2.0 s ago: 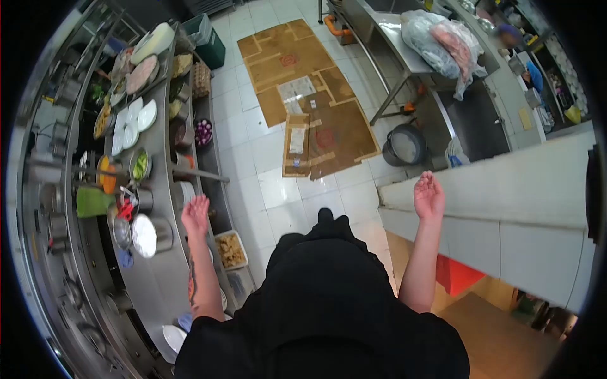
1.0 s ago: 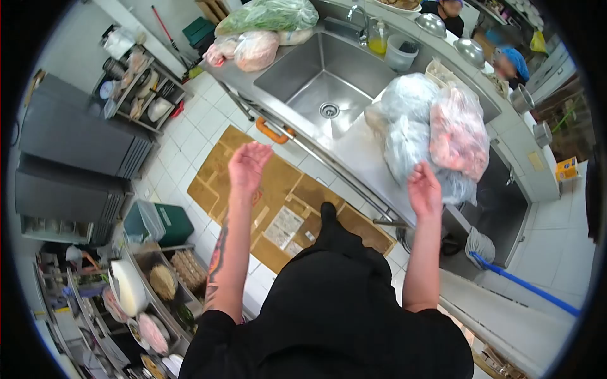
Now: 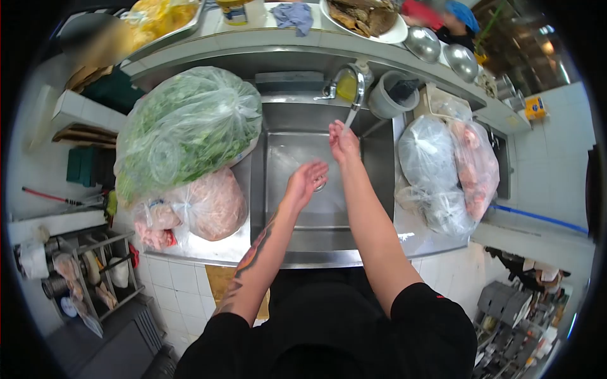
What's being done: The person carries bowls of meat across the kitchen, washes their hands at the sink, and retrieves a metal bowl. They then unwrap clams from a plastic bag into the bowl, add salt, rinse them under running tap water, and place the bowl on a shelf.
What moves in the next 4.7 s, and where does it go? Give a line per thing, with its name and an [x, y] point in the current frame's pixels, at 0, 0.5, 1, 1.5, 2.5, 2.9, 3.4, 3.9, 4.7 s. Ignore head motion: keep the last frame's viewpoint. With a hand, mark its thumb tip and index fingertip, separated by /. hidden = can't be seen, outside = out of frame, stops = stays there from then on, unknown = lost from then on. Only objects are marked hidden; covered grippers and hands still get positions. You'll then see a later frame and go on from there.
left hand: [310, 163]/[321, 165] [342, 130]/[344, 134] [325, 123]/[333, 124] [329, 110]/[335, 107] [397, 246]/[407, 238] [416, 273]/[429, 263] [388, 255]/[400, 248] [334, 147]/[337, 147] [351, 130]/[350, 123]
right hand: [332, 125]/[329, 120] [344, 128]/[335, 131] [333, 117]/[325, 120] [353, 127]/[353, 118] [457, 246]/[453, 245] [447, 238]/[457, 241] [413, 224]/[429, 226] [337, 141]/[332, 138] [340, 120]/[336, 113]

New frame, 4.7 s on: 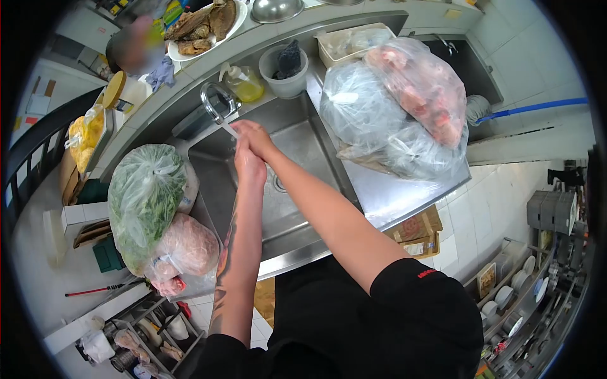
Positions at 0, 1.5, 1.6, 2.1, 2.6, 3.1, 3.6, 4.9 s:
knotted plastic bag of dark clams: hidden hidden hidden hidden [507, 177] [507, 177] [507, 177] [465, 161]
large translucent outer plastic bag: [415, 152] [415, 152] [415, 152] [415, 152] [423, 149] [412, 145] [419, 159] [422, 167]
plastic bag of pink raw meat: [420, 87] [420, 87] [420, 87] [420, 87] [420, 87] [420, 87] [420, 87] [436, 96]
left hand: [243, 135]/[246, 127] [228, 126]/[227, 120] [238, 122]/[242, 117] [299, 168]/[297, 162] [449, 183]/[455, 173] [440, 182]/[454, 172] [437, 190]/[447, 175] [438, 147]/[444, 131]
right hand: [238, 130]/[235, 125] [228, 144]/[226, 135] [235, 159]/[232, 149] [407, 178]/[410, 173] [457, 168]/[460, 163] [449, 164]/[450, 161] [445, 188]/[443, 184] [468, 148]/[473, 143]

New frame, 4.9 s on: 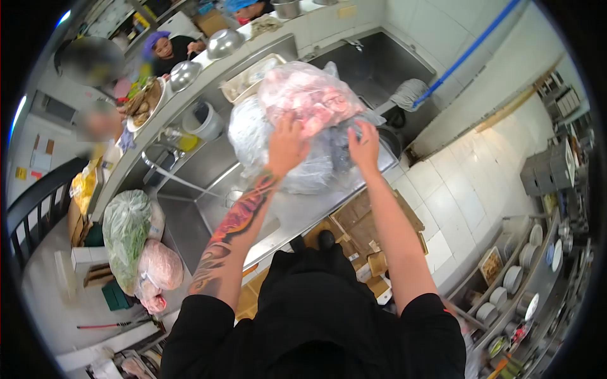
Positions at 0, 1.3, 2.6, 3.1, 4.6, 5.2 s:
large translucent outer plastic bag: [318, 166] [298, 168] [323, 159] [317, 164] [317, 163] [322, 163]
plastic bag of pink raw meat: [308, 98] [296, 107] stops
left hand: [305, 141]/[301, 125] [230, 136]/[226, 137] [340, 148]/[338, 147] [348, 144]/[343, 140] [303, 157]/[305, 153] [297, 171]/[293, 165]
right hand: [349, 130]/[355, 123] [296, 89]/[302, 77] [357, 150]/[353, 135] [345, 141]/[344, 136] [367, 139]/[364, 124] [377, 138]/[373, 129]

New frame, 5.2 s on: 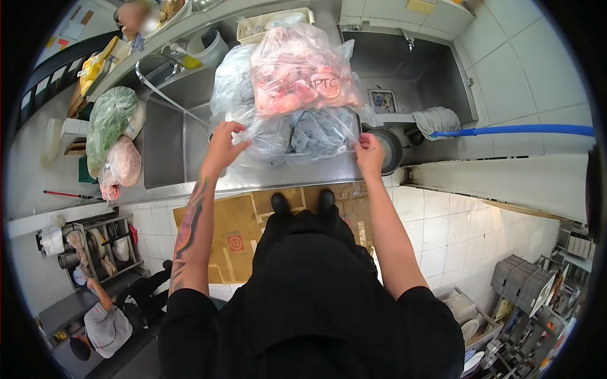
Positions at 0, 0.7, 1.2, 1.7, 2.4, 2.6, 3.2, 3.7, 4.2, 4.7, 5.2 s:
knotted plastic bag of dark clams: [323, 131] [323, 136] [314, 137] [315, 155] [320, 146] [298, 159] hidden hidden hidden hidden hidden
large translucent outer plastic bag: [292, 138] [262, 135] [262, 135] [262, 135] [262, 135] [262, 135] [262, 135] hidden hidden hidden hidden
left hand: [246, 140]/[244, 132] [322, 200]/[322, 176] [322, 187]/[325, 165] [321, 201]/[320, 180] [231, 236]/[229, 226] [192, 261]/[190, 255] [152, 288]/[156, 288] [170, 285]/[178, 286] [87, 235]/[87, 234] [64, 240]/[64, 239] [63, 265]/[64, 267]
right hand: [359, 146]/[360, 135] [331, 146]/[333, 150] [317, 135]/[318, 137] [325, 147]/[330, 150] [324, 157]/[333, 147] [295, 158]/[299, 146] [106, 205]/[105, 207] [84, 239]/[85, 238] [92, 205]/[93, 202] [74, 213]/[74, 212] [58, 247]/[58, 247]

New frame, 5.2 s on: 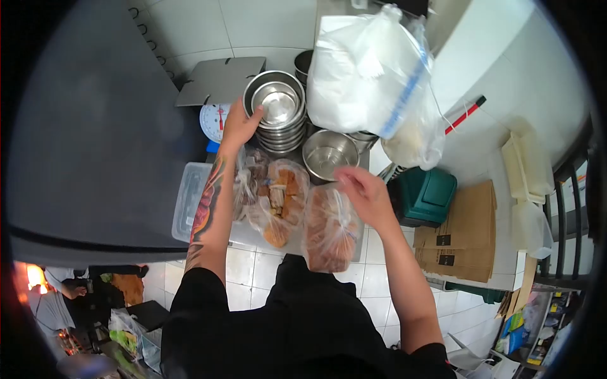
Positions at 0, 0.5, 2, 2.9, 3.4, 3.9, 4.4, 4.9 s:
small stack of nested steel bowls: [275, 100] [278, 95] [357, 141] [332, 152] [332, 152] [332, 152] hidden hidden
deep steel bowl: hidden hidden [271, 115] [274, 120] [274, 116] [409, 256] outside outside
left hand: [257, 105]/[249, 96] [254, 82]/[249, 91] [255, 121]/[250, 120] [254, 140]/[246, 113] [256, 144]/[245, 110] [337, 264]/[355, 229] outside outside
right hand: [345, 179]/[343, 171] [293, 98]/[302, 95] [373, 154]/[374, 150] [299, 125]/[306, 117] [298, 121]/[298, 114] [425, 307]/[454, 293] unknown

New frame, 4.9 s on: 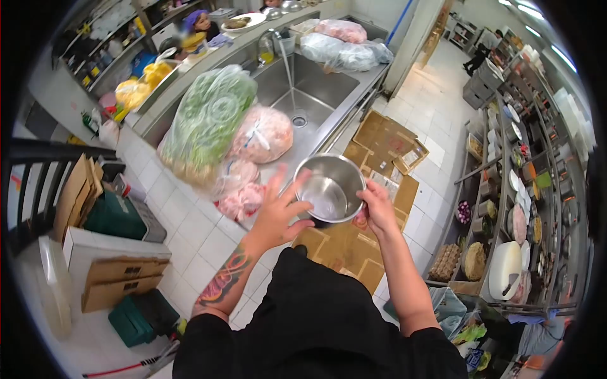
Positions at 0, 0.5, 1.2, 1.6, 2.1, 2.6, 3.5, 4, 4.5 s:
knotted plastic bag of dark clams: [377, 53] [377, 53] [377, 53] [377, 53] [384, 50] [376, 44] [372, 25] [360, 54] [364, 57]
deep steel bowl: [329, 189] [318, 98] [365, 73] stops
left hand: [311, 223]/[310, 205] [301, 89]/[308, 97] [374, 78]/[372, 77] [392, 48]/[393, 43] [389, 43]/[385, 42] [378, 34]/[377, 33] [376, 11]/[377, 4] [369, 55]/[352, 42] [372, 54]/[354, 44]
right hand: [359, 192]/[353, 179] [420, 162]/[413, 161] [418, 103]/[415, 105] [424, 96]/[422, 99] [404, 40]/[403, 36] [385, 34]/[382, 30] [383, 27]/[373, 24] [377, 51]/[365, 39] [379, 51]/[361, 41]

